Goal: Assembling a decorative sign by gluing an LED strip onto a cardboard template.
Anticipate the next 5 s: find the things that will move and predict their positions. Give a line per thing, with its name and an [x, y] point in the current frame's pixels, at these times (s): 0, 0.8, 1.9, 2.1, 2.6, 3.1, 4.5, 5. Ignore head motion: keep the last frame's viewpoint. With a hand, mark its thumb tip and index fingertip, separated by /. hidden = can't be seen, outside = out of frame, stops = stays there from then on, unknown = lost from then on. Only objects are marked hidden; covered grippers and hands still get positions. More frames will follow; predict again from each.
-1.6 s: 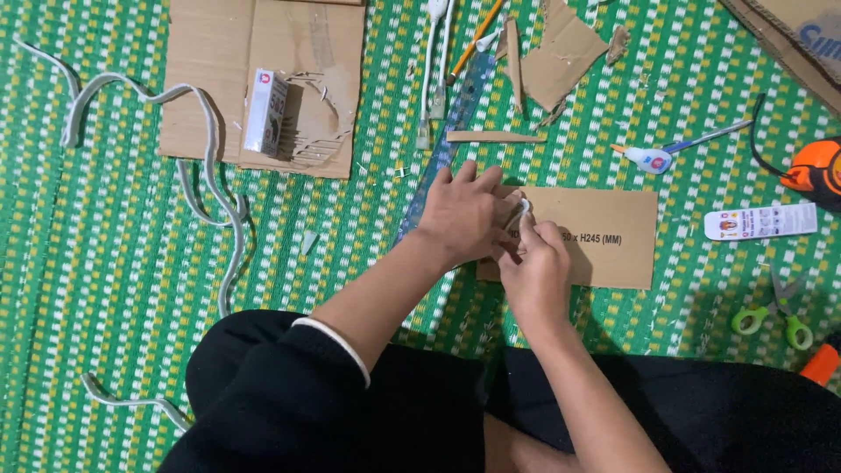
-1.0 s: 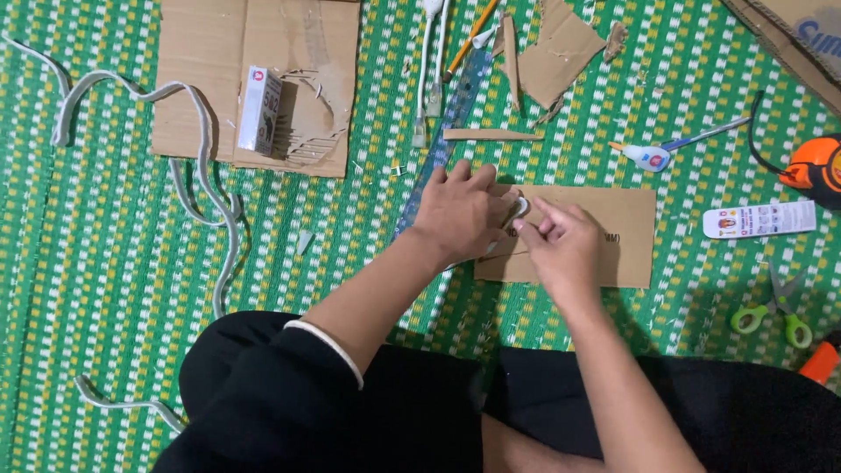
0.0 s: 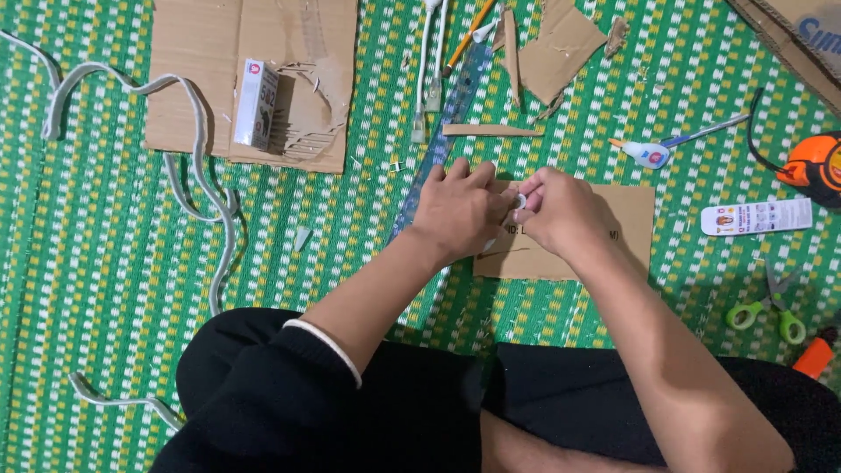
white LED strip: [509, 219] [494, 237] [487, 241] [483, 237] [487, 236] [488, 231] [489, 240] [484, 245]
left hand: [502, 229]/[503, 204] [491, 230]/[489, 184] [476, 253]/[464, 255] [481, 249]/[468, 258] [478, 250]/[471, 261] [488, 242]/[476, 252] [497, 258]/[476, 251] [485, 270]/[472, 274]

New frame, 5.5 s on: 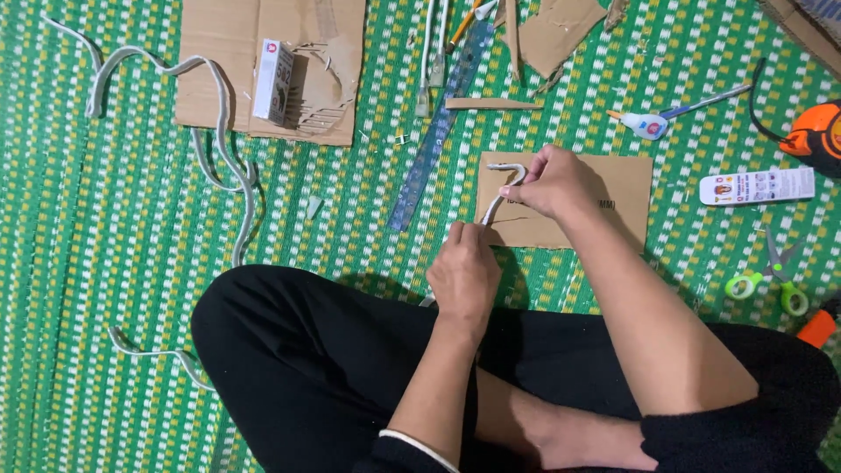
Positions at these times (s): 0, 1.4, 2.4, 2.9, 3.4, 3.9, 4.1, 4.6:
left hand: [478, 242]/[481, 239] [472, 231]/[481, 233] [474, 231]/[482, 232] [488, 224]/[480, 232] [495, 225]/[473, 221] stops
right hand: [510, 199]/[533, 185] [485, 221]/[520, 192] [497, 208]/[538, 196] [499, 205]/[536, 196] [513, 191]/[520, 165] [522, 185]/[525, 168] [519, 189]/[528, 173] [518, 166]/[529, 169]

